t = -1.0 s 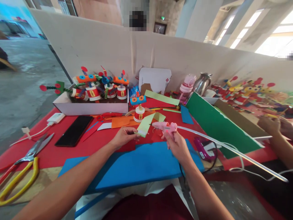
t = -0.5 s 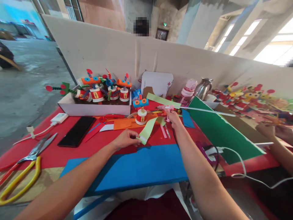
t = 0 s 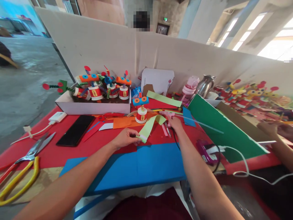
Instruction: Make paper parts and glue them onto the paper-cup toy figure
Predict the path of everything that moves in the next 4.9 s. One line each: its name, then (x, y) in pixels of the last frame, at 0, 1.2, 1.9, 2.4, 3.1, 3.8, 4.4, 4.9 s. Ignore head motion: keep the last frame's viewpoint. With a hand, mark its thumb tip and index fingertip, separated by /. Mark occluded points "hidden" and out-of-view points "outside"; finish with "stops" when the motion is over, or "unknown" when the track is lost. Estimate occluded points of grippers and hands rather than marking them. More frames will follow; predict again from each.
light green paper strip: (150, 123) (150, 120) (150, 120) (150, 120) (150, 120) (150, 120) (150, 133) (138, 131)
small green and white paper roll: (143, 139) (143, 133) (144, 135) (144, 134) (145, 135) (146, 135) (138, 150) (140, 149)
left hand: (143, 141)/(142, 141) (144, 136)/(141, 137) (145, 137)/(142, 139) (145, 136)/(142, 138) (145, 137)/(143, 140) (143, 136)/(142, 135) (143, 134)/(139, 132) (140, 130)/(141, 123)
right hand: (166, 114)/(167, 121) (144, 136)/(145, 136) (146, 136)/(146, 136) (145, 137)/(146, 136) (145, 137)/(147, 138) (147, 138)/(148, 138) (140, 153)/(141, 153) (142, 152)/(143, 152)

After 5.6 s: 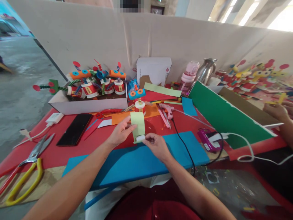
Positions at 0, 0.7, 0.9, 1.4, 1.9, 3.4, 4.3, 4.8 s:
scissors with red and yellow handles: (28, 163) (28, 163) (28, 163) (28, 163) (28, 163) (7, 180) (124, 159) (125, 158)
light green paper strip: (138, 124) (140, 121) (142, 122) (141, 119) (136, 117) (129, 127) stops
small green and white paper roll: (141, 139) (140, 136) (141, 135) (142, 132) (141, 129) (145, 133) stops
left hand: (138, 125)/(140, 117) (140, 126)/(140, 122) (140, 127)/(140, 124) (140, 126)/(139, 123) (137, 124)/(138, 118) (31, 181)/(18, 161) (118, 168)/(126, 150) (119, 168)/(128, 152)
right hand: (142, 140)/(144, 141) (142, 132)/(144, 136) (143, 130)/(145, 135) (143, 131)/(148, 129) (143, 125)/(145, 125) (147, 128)/(145, 128) stops

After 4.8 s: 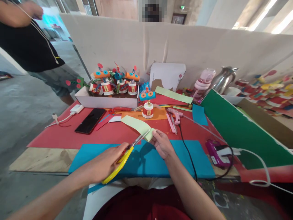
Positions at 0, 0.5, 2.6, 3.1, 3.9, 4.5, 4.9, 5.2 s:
scissors with red and yellow handles: (127, 153) (128, 153) hidden (47, 151) (44, 152) stops
light green paper strip: (136, 124) (136, 124) (138, 133) stops
small green and white paper roll: (150, 135) (149, 135) (147, 134) (147, 132) (147, 118) (142, 122) (140, 123) (139, 125)
right hand: (152, 130)/(149, 130) (152, 130)/(149, 130) (151, 132)/(151, 129) (149, 133)/(151, 130) (147, 120)/(151, 118) (142, 125)/(145, 121) (140, 127)/(143, 122) (139, 129)/(142, 124)

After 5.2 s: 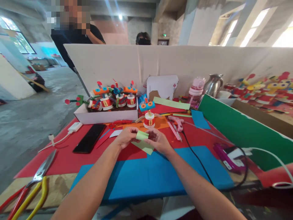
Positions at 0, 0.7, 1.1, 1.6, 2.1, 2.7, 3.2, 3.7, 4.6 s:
pink hot glue gun: (178, 122) (178, 122) (178, 122) (178, 122) (178, 122) (178, 122) (178, 122) (175, 122) (167, 125)
small green and white paper roll: (142, 136) (143, 136) (146, 131) (145, 138) (145, 138) (147, 132) (145, 131) (144, 130) (143, 129)
left hand: (142, 138)/(140, 135) (140, 135)/(142, 128) (145, 130)/(143, 131) (147, 133)/(142, 139) (146, 134)/(146, 131) (145, 135)/(144, 137) (143, 134)/(144, 134) (142, 133)/(142, 134) (141, 132)/(143, 132)
right hand: (144, 141)/(145, 135) (143, 139)/(145, 135) (145, 134)/(149, 132) (148, 131)/(147, 133) (146, 135)/(147, 135) (149, 130)/(150, 130) (160, 129)/(155, 134) unknown

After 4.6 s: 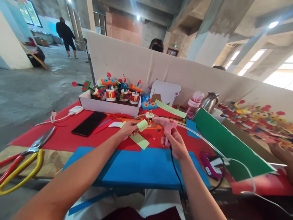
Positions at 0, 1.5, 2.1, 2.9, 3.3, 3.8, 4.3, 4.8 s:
pink hot glue gun: (166, 125) (156, 133) (158, 131) (158, 131) (156, 133) (157, 134) (161, 131) (160, 131)
right hand: (165, 130)/(165, 129) (156, 140)/(155, 135) (158, 139)/(157, 133) (158, 138)/(158, 132) (155, 140)/(154, 135) (156, 140)/(156, 136) (160, 138)/(161, 132) (160, 138)/(161, 131)

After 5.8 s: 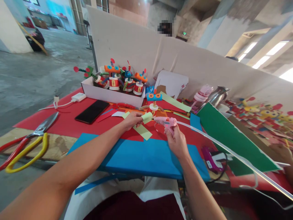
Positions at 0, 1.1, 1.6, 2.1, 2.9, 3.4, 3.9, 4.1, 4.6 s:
pink hot glue gun: (167, 123) (170, 121) (185, 112) (179, 116) (182, 118) stops
small green and white paper roll: (147, 117) (146, 117) (147, 117) (145, 112) (144, 116) (148, 114) stops
left hand: (144, 120)/(143, 122) (144, 119)/(143, 120) (143, 119)/(144, 120) (144, 114)/(142, 116) (143, 117)/(138, 120) (145, 116)/(143, 118) (150, 117)/(146, 114) (149, 114)/(145, 116) (147, 112)/(144, 115)
right hand: (166, 129)/(168, 122) (168, 127)/(170, 121) (181, 113)/(181, 115) (180, 114)/(182, 119) (146, 119)/(147, 115) (148, 116)/(147, 115) (150, 113)/(149, 114) (148, 114)/(148, 114) (148, 114)/(147, 116)

